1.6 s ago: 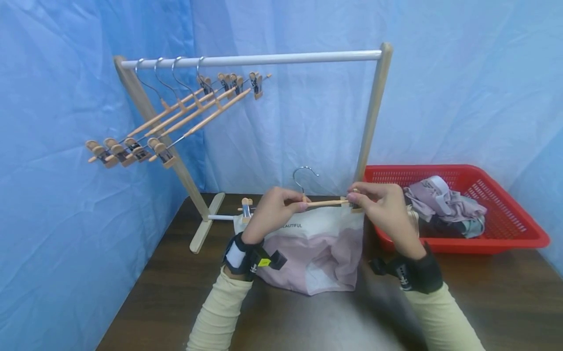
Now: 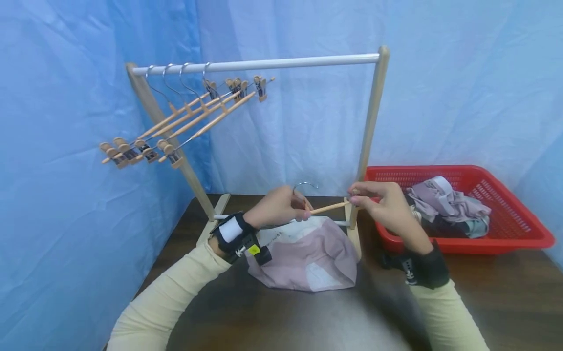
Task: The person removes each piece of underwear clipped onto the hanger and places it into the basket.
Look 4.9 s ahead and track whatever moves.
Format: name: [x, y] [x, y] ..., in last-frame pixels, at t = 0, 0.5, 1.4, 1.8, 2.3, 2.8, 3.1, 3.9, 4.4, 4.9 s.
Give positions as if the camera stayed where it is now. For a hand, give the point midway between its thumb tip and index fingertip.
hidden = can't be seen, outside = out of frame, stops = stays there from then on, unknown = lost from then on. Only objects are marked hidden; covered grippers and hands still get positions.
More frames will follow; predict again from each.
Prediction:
wooden clip hanger with metal hook: [311, 212] [315, 221] [324, 215] [329, 217] [328, 216] [329, 218] stops
pink underwear with white waistband: [306, 254] [309, 262] [300, 275] [301, 268] [300, 265] [302, 263] [301, 264] [301, 264] [302, 265] [296, 280]
left hand: [307, 216] [312, 225] [323, 220] [327, 223] [327, 224] stops
right hand: [345, 195] [347, 192] [295, 260] [279, 275] [280, 280] [277, 288] [276, 292] stops

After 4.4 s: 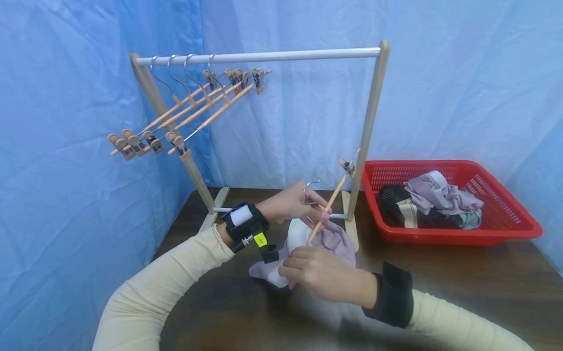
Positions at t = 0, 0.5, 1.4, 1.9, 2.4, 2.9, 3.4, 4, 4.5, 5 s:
wooden clip hanger with metal hook: [327, 209] [328, 211] [312, 171] [285, 161] [276, 173] [272, 178] [273, 179] [274, 179] [271, 178] [267, 176]
pink underwear with white waistband: [301, 250] [296, 264] [296, 264] [296, 264] [296, 264] [298, 262] [299, 261] [303, 258] [304, 243] [309, 206]
left hand: [326, 217] [328, 218] [313, 176] [289, 163] [280, 177] [276, 183] [276, 182] [279, 182] [275, 179] [272, 178]
right hand: [280, 279] [279, 279] [283, 248] [301, 221] [296, 236] [295, 250] [298, 257] [305, 245] [302, 229] [308, 196]

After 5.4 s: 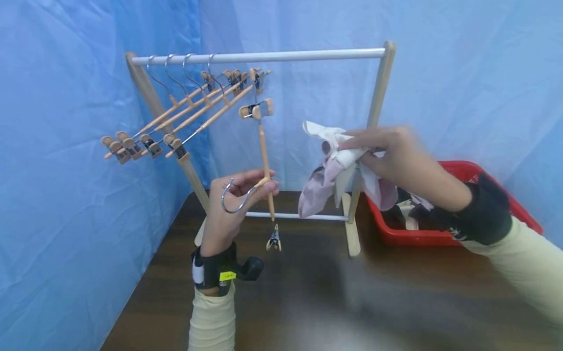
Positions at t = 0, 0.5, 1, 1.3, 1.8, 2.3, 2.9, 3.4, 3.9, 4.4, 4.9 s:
pink underwear with white waistband: [341, 171] [419, 135] [450, 141] [439, 154] [415, 173] [404, 187] [396, 192] [395, 194] [402, 194] stops
right hand: [342, 154] [427, 112] [464, 119] [447, 138] [418, 155] [400, 172] [385, 189] [382, 194] [382, 191] [387, 154] [378, 117]

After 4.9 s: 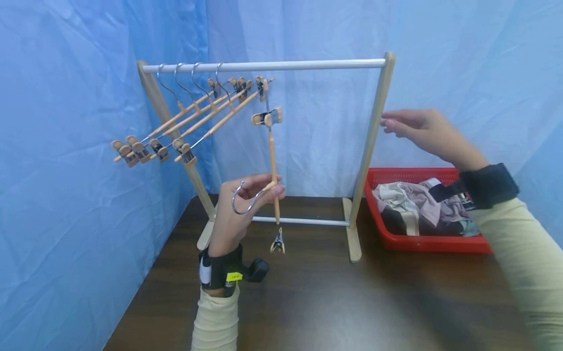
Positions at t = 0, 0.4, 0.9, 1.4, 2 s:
right hand: [379, 124] [369, 130] [357, 149] [357, 150] unknown

